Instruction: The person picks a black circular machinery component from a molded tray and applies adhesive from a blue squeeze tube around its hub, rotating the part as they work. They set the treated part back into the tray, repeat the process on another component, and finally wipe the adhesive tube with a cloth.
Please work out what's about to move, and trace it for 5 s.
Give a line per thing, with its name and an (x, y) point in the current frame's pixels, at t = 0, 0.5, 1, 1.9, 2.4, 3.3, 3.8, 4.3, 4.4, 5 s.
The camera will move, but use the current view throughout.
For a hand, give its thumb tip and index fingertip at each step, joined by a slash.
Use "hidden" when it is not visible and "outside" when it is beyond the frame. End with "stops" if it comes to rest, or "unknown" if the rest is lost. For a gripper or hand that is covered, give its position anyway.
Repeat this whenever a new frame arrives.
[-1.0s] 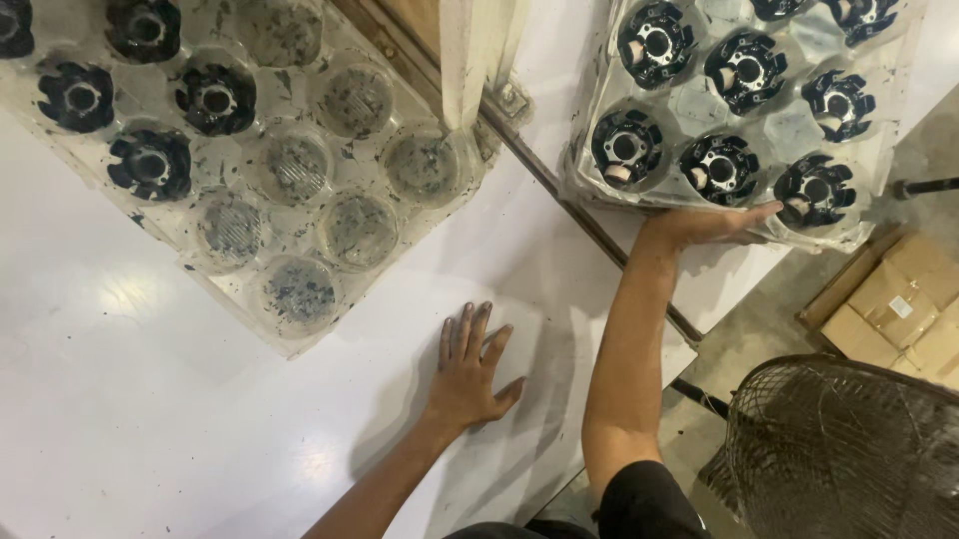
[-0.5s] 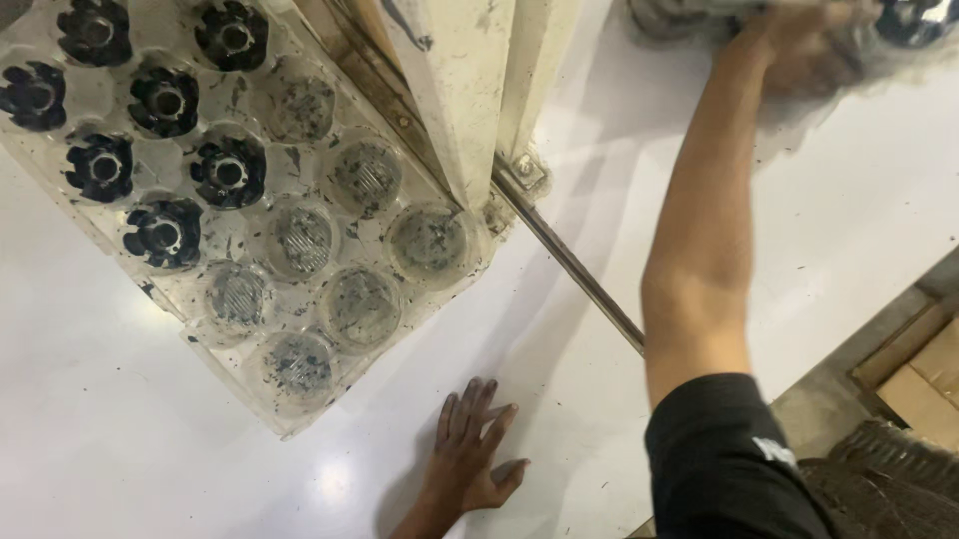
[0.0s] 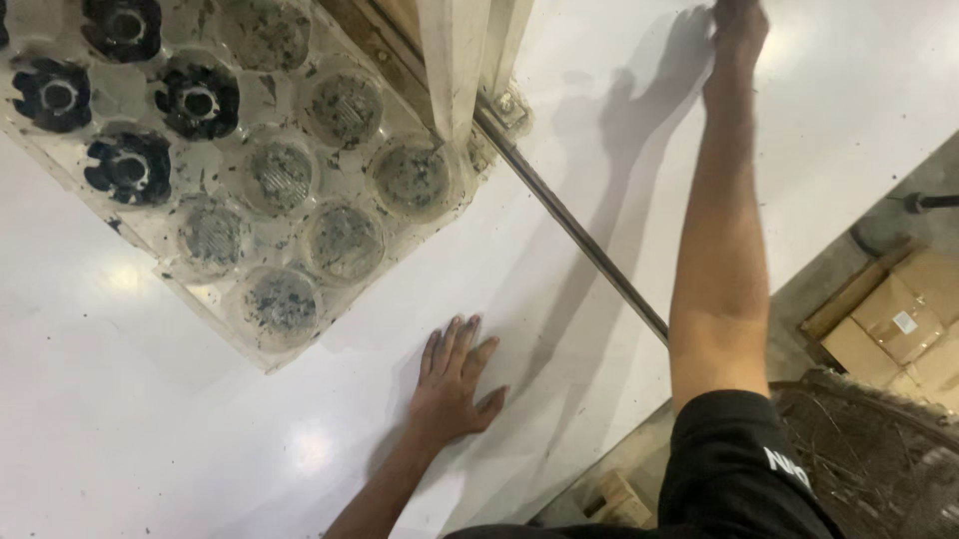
left hand: (502, 391)/(492, 337) (451, 480)/(451, 457) outside outside outside outside outside outside outside outside

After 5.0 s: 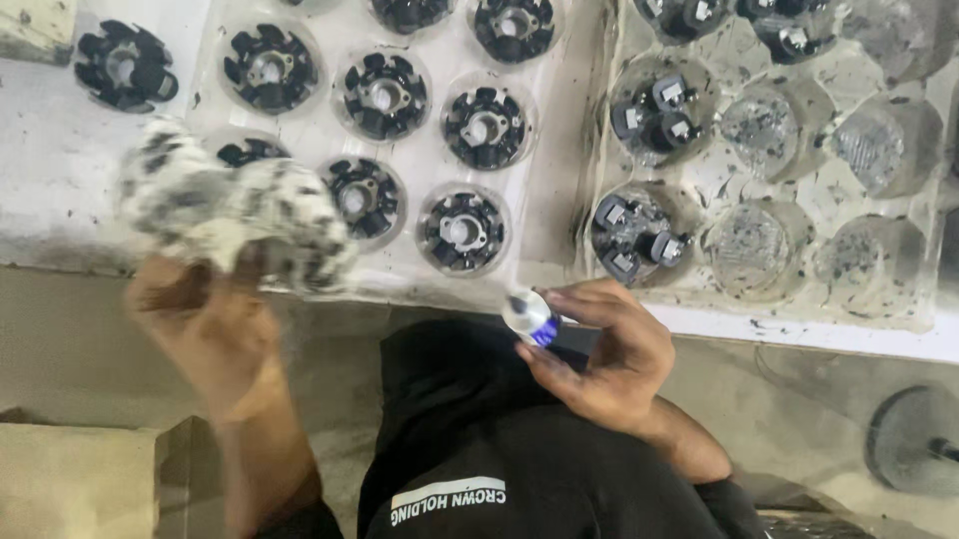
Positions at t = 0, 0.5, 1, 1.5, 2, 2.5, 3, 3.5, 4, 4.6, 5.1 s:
blue and white adhesive tube: (532, 319) (531, 331) (533, 374) (516, 382) (478, 390) (436, 385) (475, 387) (478, 351) (512, 349) (516, 348) (508, 358)
stained white cloth: (232, 210) (444, 275) (459, 284) (459, 298) (430, 302) (375, 292) (401, 295) (398, 291) (458, 313) (476, 327) (467, 333)
left hand: (239, 251)/(200, 238) (445, 315)/(434, 276) (451, 312)/(447, 287) (443, 331)/(460, 296) (417, 341)/(417, 309) (386, 336)/(383, 316) (405, 321)/(391, 304) (381, 326)/(363, 296) (447, 358)/(454, 325) (473, 374)/(468, 351) (457, 370)/(451, 319)
right hand: (532, 343)/(559, 297) (522, 351)/(534, 305) (535, 394)/(556, 361) (511, 395)/(529, 362) (478, 418)/(494, 379) (474, 418)/(479, 372) (514, 413)/(526, 405) (525, 381)/(524, 354) (550, 364)/(546, 350) (534, 356)/(530, 344) (536, 369)/(531, 356)

